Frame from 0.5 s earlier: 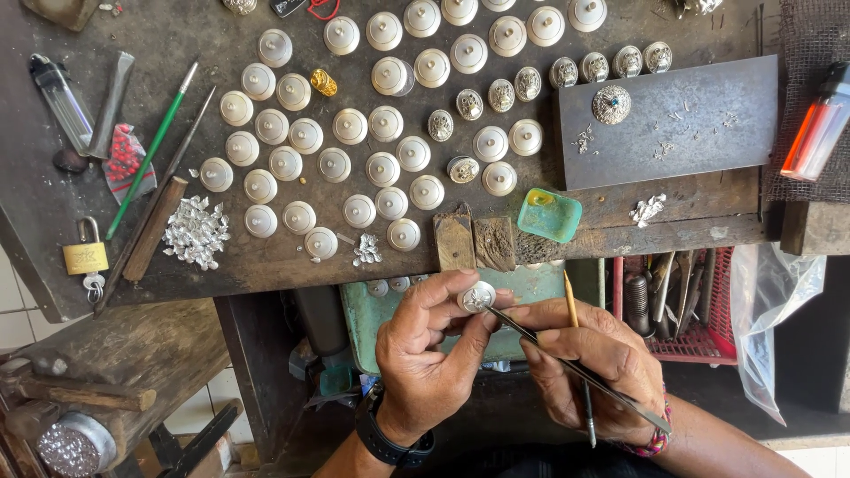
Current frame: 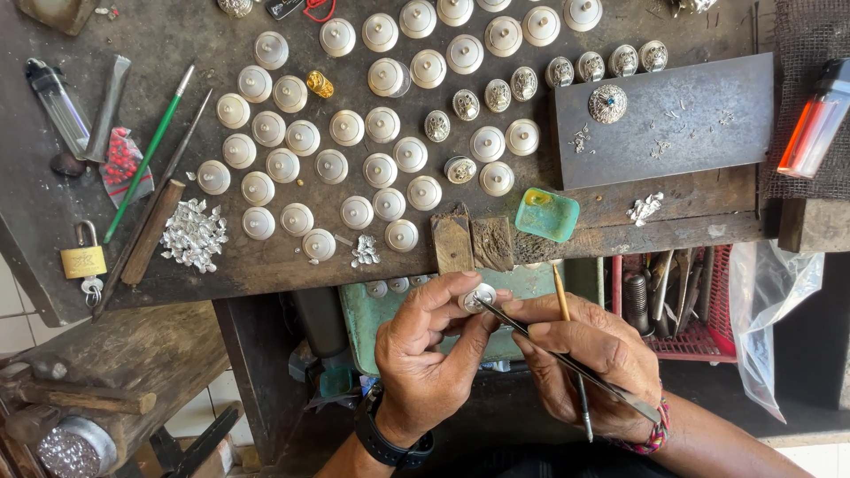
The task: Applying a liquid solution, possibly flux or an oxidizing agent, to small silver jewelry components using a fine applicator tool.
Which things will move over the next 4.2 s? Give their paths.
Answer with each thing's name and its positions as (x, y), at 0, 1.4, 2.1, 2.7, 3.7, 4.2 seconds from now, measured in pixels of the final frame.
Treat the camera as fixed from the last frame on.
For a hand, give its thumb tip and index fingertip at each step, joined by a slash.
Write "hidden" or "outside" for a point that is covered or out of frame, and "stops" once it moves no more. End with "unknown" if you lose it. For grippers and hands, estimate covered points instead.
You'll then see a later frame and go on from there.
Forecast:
round silver jewelry piece: (478, 297) (473, 313) (359, 353) (300, 377) (219, 353) (287, 337)
dark metal tweezers: (571, 362) (741, 355) (656, 349) (638, 347) (632, 345) (612, 382)
thin wooden-handled applicator brush: (572, 353) (705, 350) (654, 378) (632, 368) (624, 356) (612, 379)
left hand: (493, 316)/(469, 280) (490, 338)/(471, 294) (375, 381)/(365, 320) (308, 397)/(311, 346) (261, 364)/(200, 339) (325, 358)/(281, 318)
right hand: (524, 345)/(543, 337) (666, 333)/(664, 315) (603, 346)/(594, 332) (589, 355)/(585, 332) (576, 339)/(575, 327) (549, 356)/(557, 349)

